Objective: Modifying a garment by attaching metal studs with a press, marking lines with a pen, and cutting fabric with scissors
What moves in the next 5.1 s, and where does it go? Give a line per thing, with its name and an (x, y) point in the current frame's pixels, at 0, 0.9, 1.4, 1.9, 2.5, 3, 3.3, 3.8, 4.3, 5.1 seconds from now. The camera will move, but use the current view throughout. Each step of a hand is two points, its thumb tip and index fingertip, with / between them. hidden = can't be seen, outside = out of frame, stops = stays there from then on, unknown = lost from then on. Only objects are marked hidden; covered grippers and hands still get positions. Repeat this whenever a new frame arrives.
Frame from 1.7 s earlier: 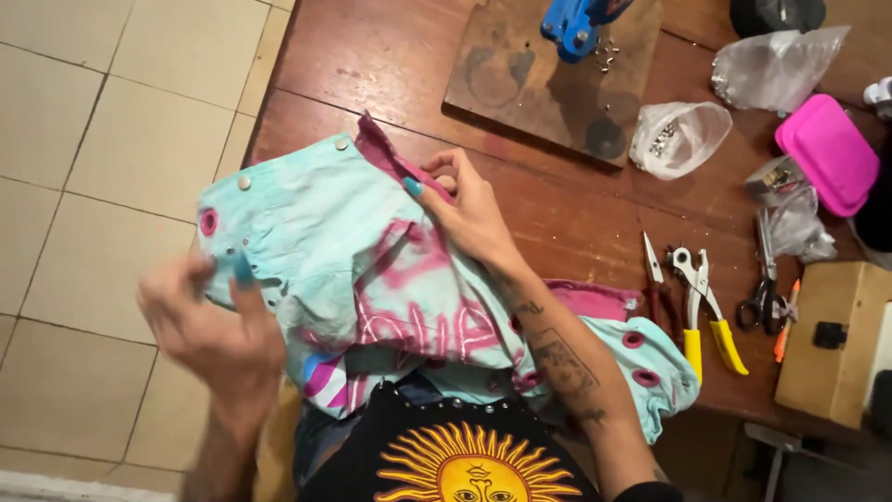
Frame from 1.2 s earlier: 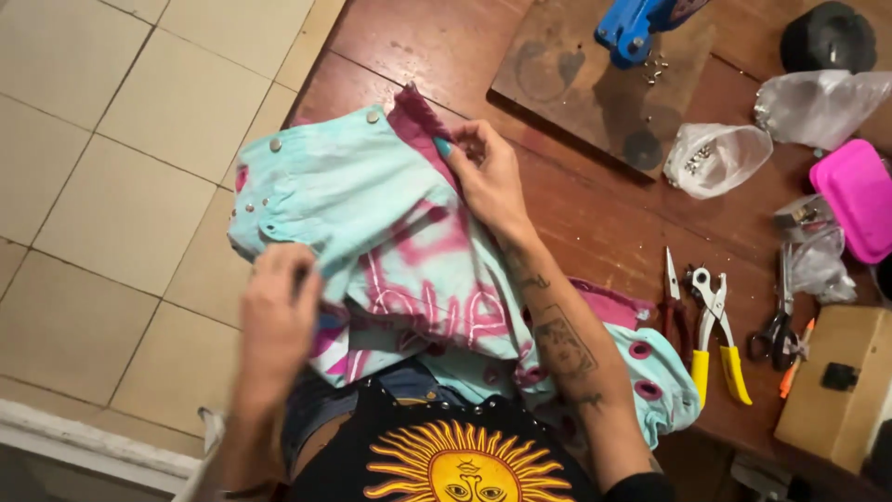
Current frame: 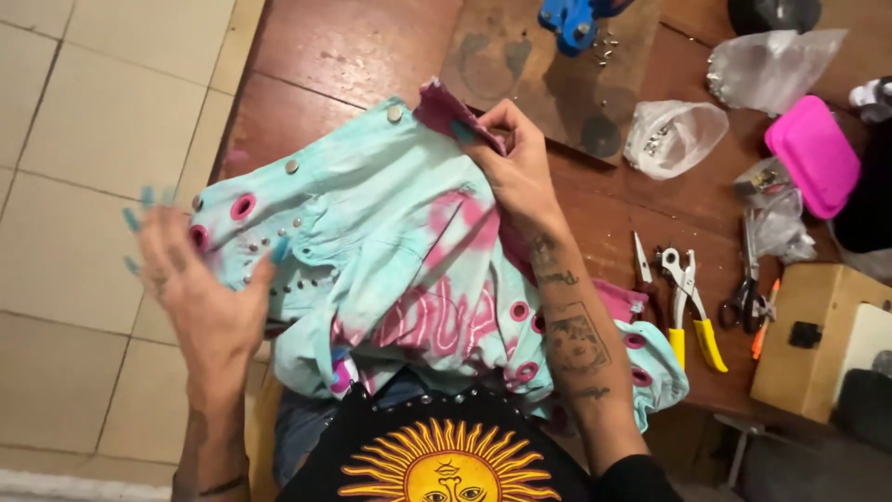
turquoise and pink painted jacket: (404, 272) (396, 296) (356, 243) (408, 228) (404, 232) (410, 233) (401, 215) (381, 224) (386, 219) (412, 217)
left hand: (279, 251)/(203, 202) (131, 279)/(108, 277) (197, 76)/(138, 68) (433, 268)/(417, 261) (414, 284)/(401, 267) (437, 294)/(442, 293) (436, 256)/(444, 216) (403, 278)/(399, 257) (432, 260)/(449, 202) (402, 254)/(410, 230)
right hand: (454, 136)/(475, 135) (400, 218)/(401, 200) (451, 154)/(473, 164) (507, 125)/(522, 133) (496, 142)/(515, 154) (495, 150)/(507, 139) (490, 146)/(513, 139) (485, 138)/(520, 124) (473, 223)/(481, 152) (482, 244)/(482, 149)

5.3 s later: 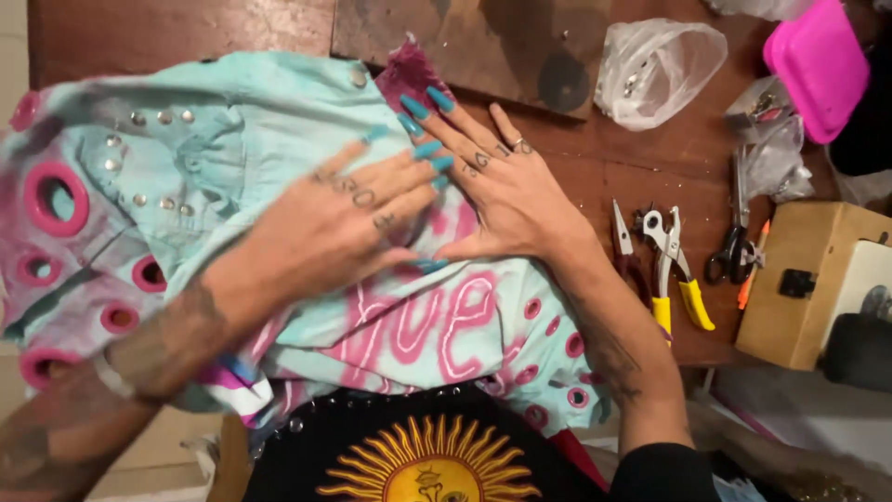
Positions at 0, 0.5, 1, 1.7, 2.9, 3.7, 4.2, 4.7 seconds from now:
turquoise and pink painted jacket: (328, 251) (340, 232) (308, 247) (331, 256) (393, 264) (390, 261) (324, 269) (298, 258)
orange and tan pen: (754, 265) (754, 265) (754, 265) (754, 265) (754, 265) (746, 276) (739, 283) (686, 292)
left hand: (419, 264)/(426, 194) (357, 266)/(421, 159) (345, 267)/(413, 150) (325, 274)/(437, 168) (345, 277)/(448, 178) (344, 276)/(446, 177) (314, 277)/(421, 170) (308, 274)/(411, 165)
right hand: (431, 263)/(422, 140) (443, 263)/(433, 130) (378, 327)/(364, 243) (439, 324)/(423, 241) (742, 314)/(759, 310) (728, 307)/(755, 311) (718, 299)/(755, 310) (751, 340)/(752, 324)

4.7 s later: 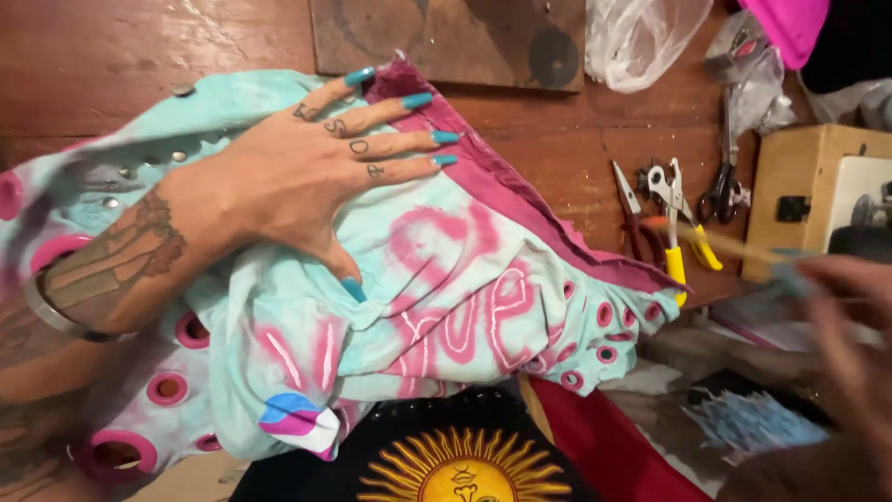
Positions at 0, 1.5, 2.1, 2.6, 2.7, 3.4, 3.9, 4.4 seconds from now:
turquoise and pink painted jacket: (341, 286) (352, 256) (354, 255) (355, 254) (355, 255) (356, 255) (361, 260) (345, 261)
orange and tan pen: (718, 243) (511, 167) (506, 165) (507, 167) (507, 168) (507, 168) (547, 146) (505, 204)
right hand: (797, 279)/(793, 263) (486, 152)/(498, 163) (478, 152)/(489, 164) (476, 155)/(488, 165) (478, 156)/(487, 167) (477, 158)/(488, 167) (534, 140)/(539, 128) (480, 194)/(493, 194)

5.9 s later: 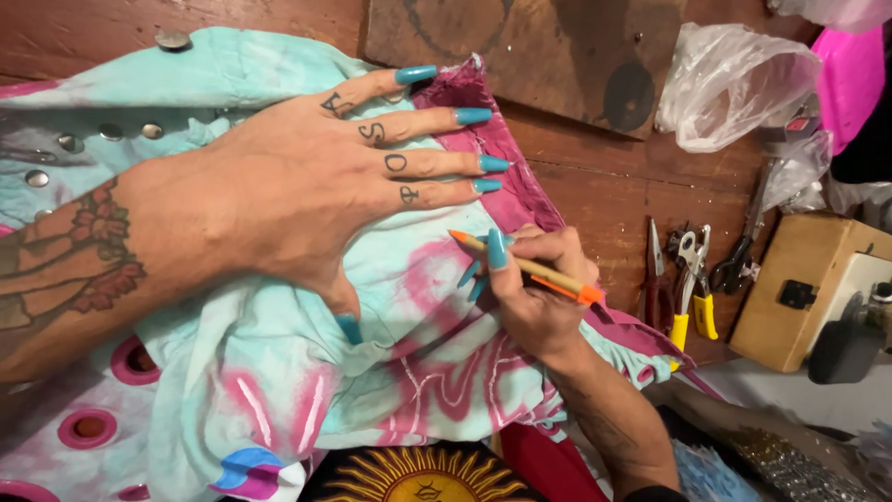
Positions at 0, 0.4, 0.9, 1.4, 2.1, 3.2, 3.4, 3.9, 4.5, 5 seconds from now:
turquoise and pink painted jacket: (321, 300) (300, 299) (294, 306) (290, 308) (293, 309) (289, 313) (292, 314) (292, 313) (286, 311) (298, 308)
orange and tan pen: (527, 266) (570, 320) (459, 324) (459, 319) (462, 315) (456, 323) (450, 324) (444, 322) (444, 318) (539, 382)
right hand: (502, 246)/(517, 251) (548, 295)/(554, 302) (432, 301)/(446, 308) (433, 296)/(448, 303) (434, 294)/(450, 303) (419, 292)/(433, 306) (407, 297)/(422, 309) (403, 297)/(418, 310) (399, 294)/(415, 308) (522, 352)/(533, 333)

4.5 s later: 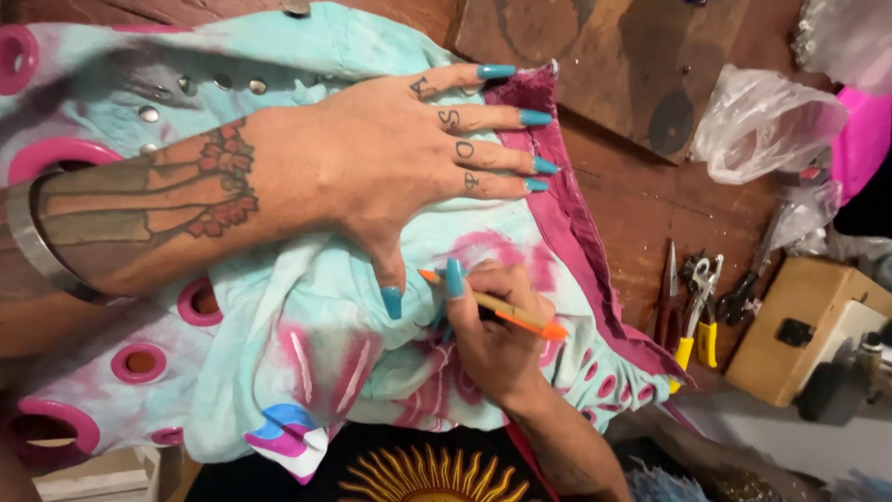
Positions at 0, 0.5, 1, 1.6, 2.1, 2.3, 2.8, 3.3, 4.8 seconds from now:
turquoise and pink painted jacket: (341, 279) (354, 278) (352, 285) (347, 278) (350, 274) (351, 271) (352, 276) (371, 279) (371, 274)
orange and tan pen: (492, 303) (580, 376) (588, 398) (512, 319) (514, 315) (516, 315) (660, 298) (600, 276) (638, 273)
right hand: (453, 275)/(465, 291) (560, 343)/(569, 329) (528, 355)/(517, 336) (477, 285)/(486, 293) (479, 282)/(487, 289) (478, 283)/(486, 290) (630, 259)/(627, 277) (561, 242)/(561, 261) (592, 227)/(589, 253)

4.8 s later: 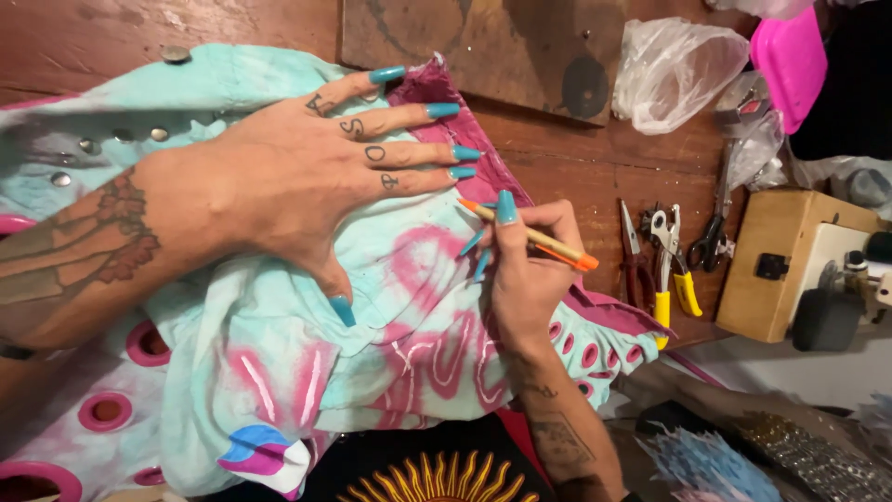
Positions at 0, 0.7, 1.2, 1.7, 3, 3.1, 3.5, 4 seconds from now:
turquoise and pink painted jacket: (307, 286) (319, 274) (354, 289) (432, 333) (398, 365) (384, 341) (354, 305) (325, 305)
orange and tan pen: (528, 234) (533, 233) (671, 284) (587, 207) (610, 195) stops
yellow-handled hole punch pliers: (670, 261) (670, 261) (670, 261) (670, 261) (719, 272) (798, 300) (789, 374) (616, 214)
left hand: (337, 318)/(457, 182) (340, 317)/(468, 180) (346, 313)/(482, 172) (425, 230)/(463, 132) (442, 250)/(374, 97) (442, 214)/(362, 27) (461, 185)/(336, 60) (446, 185)/(323, 38)
right hand: (506, 201)/(512, 226) (523, 204)/(528, 219) (693, 266)/(696, 235) (603, 237)/(642, 249) (728, 307)/(734, 321) (791, 327)/(801, 338) (756, 430)/(731, 402) (657, 271)/(712, 206)

